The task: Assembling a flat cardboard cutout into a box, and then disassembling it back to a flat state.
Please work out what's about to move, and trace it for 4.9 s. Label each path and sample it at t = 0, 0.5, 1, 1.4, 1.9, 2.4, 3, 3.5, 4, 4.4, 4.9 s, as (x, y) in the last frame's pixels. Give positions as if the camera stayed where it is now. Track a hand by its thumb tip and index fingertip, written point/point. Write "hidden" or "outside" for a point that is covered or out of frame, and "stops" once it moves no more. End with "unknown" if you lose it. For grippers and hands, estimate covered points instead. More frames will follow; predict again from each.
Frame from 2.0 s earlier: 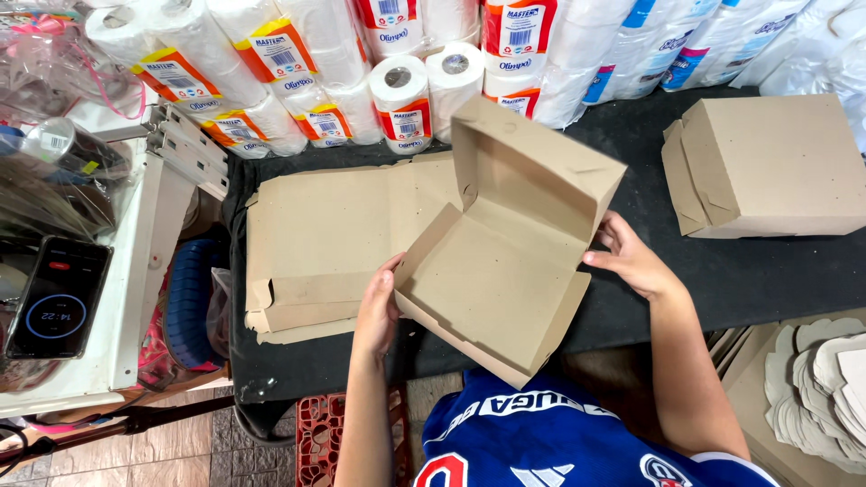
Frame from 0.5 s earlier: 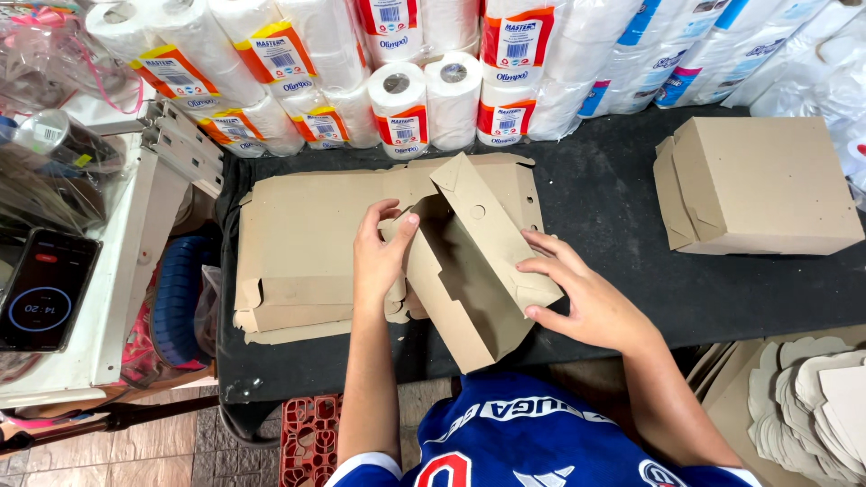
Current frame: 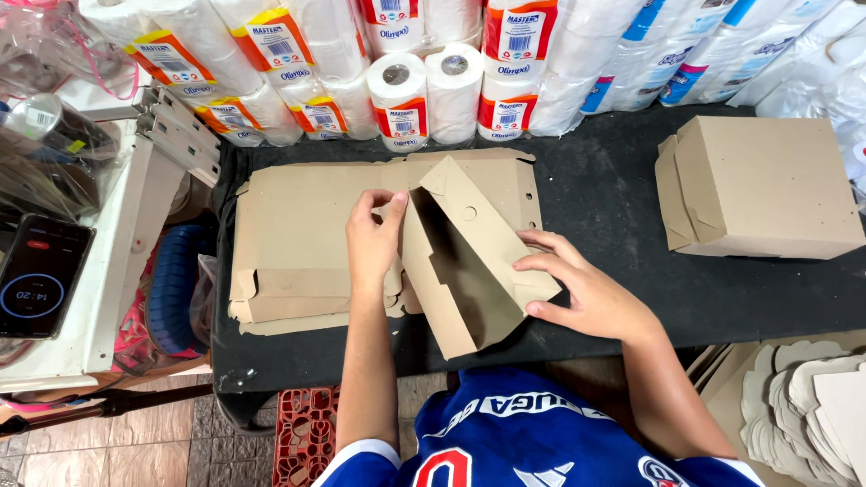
brown cardboard box with hinged lid: (471, 254) (485, 217) (491, 216) (487, 206) (475, 201) (452, 247) (458, 253) (478, 236) (491, 247) (493, 253) (501, 237)
left hand: (402, 194)/(395, 198) (434, 229)/(407, 181) (475, 300)/(441, 240) (508, 301)/(478, 241) (504, 287)/(413, 241) (382, 267)/(326, 239) (358, 252)/(339, 212) (394, 299)/(400, 252) (442, 354)/(441, 293) (441, 370)/(440, 299) (436, 311)/(413, 250)
right hand: (526, 308)/(514, 267) (523, 279)/(523, 230) (530, 289)/(538, 247) (525, 272)/(511, 205) (495, 264)/(495, 227) (538, 231)/(558, 199) (536, 229)/(536, 200) (557, 226)/(549, 208) (543, 243)/(525, 233) (551, 251)/(538, 236) (582, 251)/(571, 234)

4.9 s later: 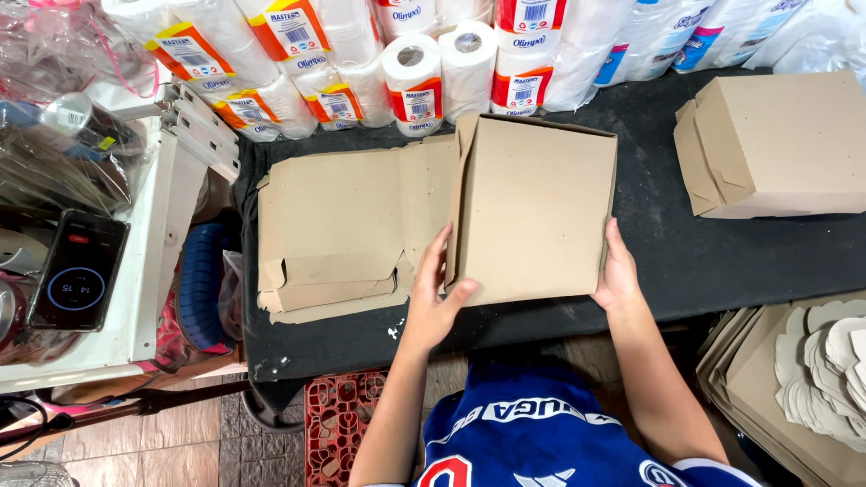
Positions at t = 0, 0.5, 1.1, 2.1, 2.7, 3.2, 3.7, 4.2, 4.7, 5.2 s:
brown cardboard box with hinged lid: (532, 210) (534, 192) (524, 177) (535, 172) (518, 221) (497, 251) (516, 264) (525, 270) (503, 249) (486, 215)
left hand: (478, 282)/(447, 226) (442, 224)/(438, 201) (465, 189)/(428, 157) (547, 216)/(514, 194) (485, 266)/(479, 225) (435, 276)/(426, 243) (424, 267)/(416, 252) (453, 243)/(443, 225) (459, 265)/(444, 223) (448, 311)/(422, 295)
right hand: (612, 221)/(598, 205) (603, 227)/(612, 184) (591, 215)/(598, 167) (605, 180)/(595, 161) (570, 253)/(569, 186) (607, 235)/(536, 201) (573, 163)/(534, 155) (546, 183)/(512, 182) (497, 150)/(481, 149) (517, 112)/(505, 113)

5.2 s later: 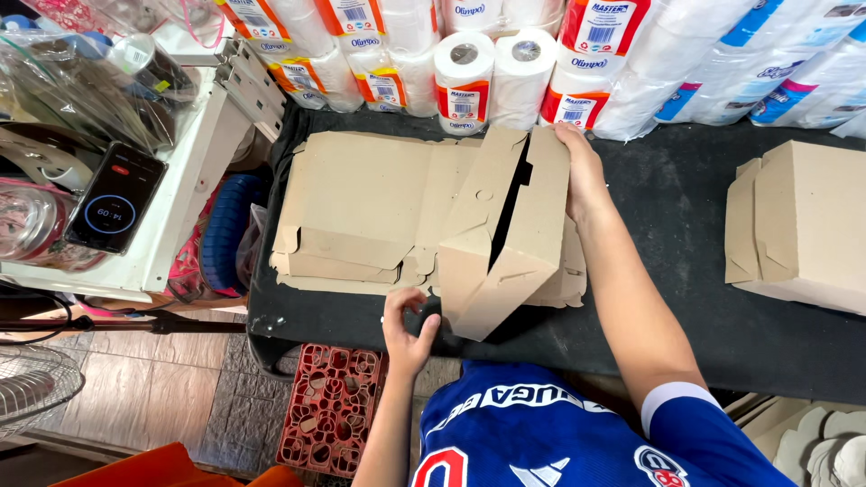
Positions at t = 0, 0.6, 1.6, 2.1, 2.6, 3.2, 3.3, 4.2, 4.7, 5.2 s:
brown cardboard box with hinged lid: (505, 227) (501, 210) (502, 183) (503, 180) (499, 185) (517, 183) (521, 185) (526, 204) (495, 206) (499, 211)
left hand: (440, 315)/(419, 292) (444, 310)/(411, 264) (459, 267)/(413, 219) (450, 254)/(406, 209) (440, 241)/(390, 200) (443, 255)/(393, 206) (442, 255)/(395, 207) (453, 261)/(419, 218) (418, 238)/(408, 230) (422, 245)/(413, 230)
right hand: (561, 131)/(549, 129) (588, 140)/(574, 134) (601, 158)/(585, 142) (615, 192)/(589, 156) (611, 225)/(607, 197) (620, 247)/(641, 195) (621, 252)/(644, 199) (632, 206)/(630, 168) (599, 207)/(585, 189) (573, 211)/(562, 233)

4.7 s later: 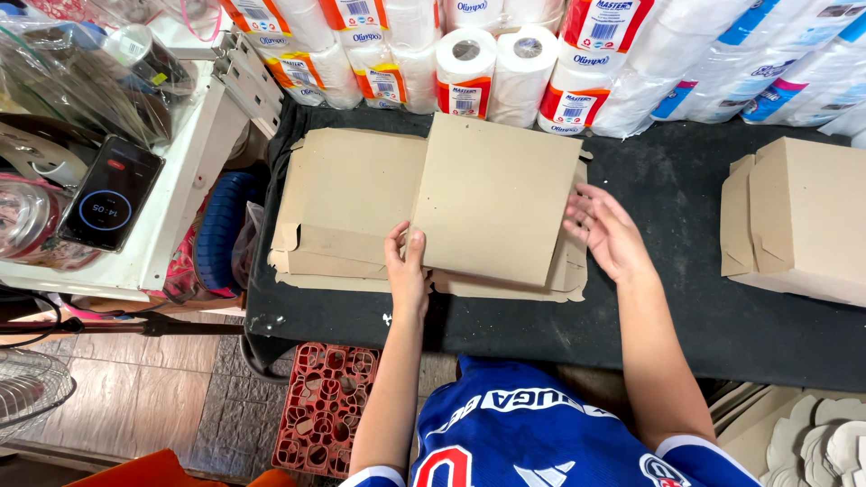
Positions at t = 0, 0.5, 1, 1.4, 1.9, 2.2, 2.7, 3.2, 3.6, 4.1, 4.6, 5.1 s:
brown cardboard box with hinged lid: (494, 200) (497, 206) (500, 208) (494, 211) (504, 210) (510, 210) (499, 212) (493, 214) (490, 217) (495, 214) (503, 211) (503, 231)
left hand: (417, 232)/(406, 225) (421, 239)/(411, 225) (407, 241)/(408, 236) (426, 246)/(417, 241) (437, 259)/(419, 233) (444, 264)/(423, 232) (437, 247)/(419, 227) (436, 183)/(422, 158) (436, 173)/(427, 166) (444, 180)/(434, 161) (436, 263)/(405, 198) (432, 290)/(419, 250)
right hand: (596, 200)/(582, 184) (570, 206)/(559, 227) (560, 240)/(557, 206) (562, 228)/(562, 192) (563, 233)/(567, 196) (569, 236)/(569, 207) (570, 229)/(585, 180) (563, 177)/(572, 143) (559, 172)/(561, 155) (575, 177)/(580, 157) (593, 275)/(613, 191) (574, 292)/(564, 233)

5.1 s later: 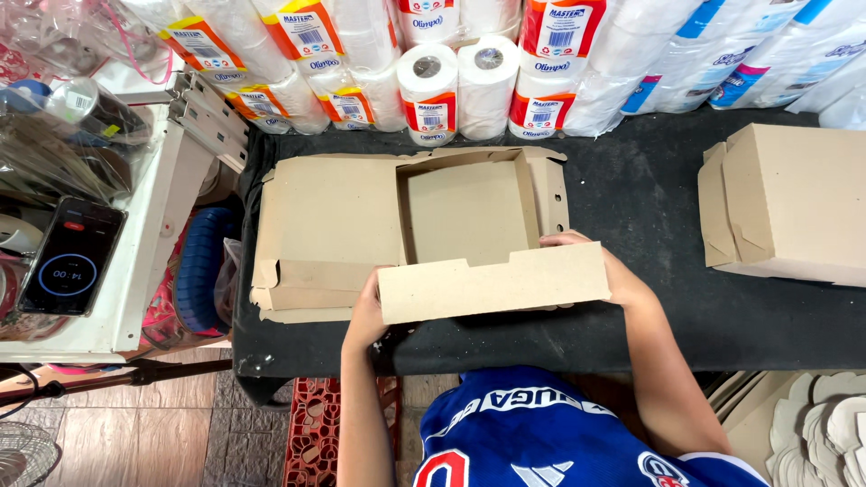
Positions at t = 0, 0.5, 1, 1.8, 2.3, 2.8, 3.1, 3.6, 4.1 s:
brown cardboard box with hinged lid: (484, 243) (483, 224) (470, 220) (470, 205) (489, 224) (525, 272) (550, 297) (606, 330) (759, 327)
left hand: (419, 311)/(402, 271) (416, 284)/(400, 253) (415, 264)/(408, 264) (400, 165)/(383, 161) (428, 181)/(413, 167) (469, 207)/(462, 195) (499, 230)/(499, 214) (581, 217)/(582, 216) (671, 255)/(705, 238)
right hand: (561, 299)/(545, 239) (541, 259)/(546, 226) (536, 233)/(545, 224) (530, 184)/(534, 181) (532, 183)/(542, 176) (586, 227)/(593, 216) (624, 259)/(630, 242) (710, 313)/(713, 288) (863, 386)/(820, 372)

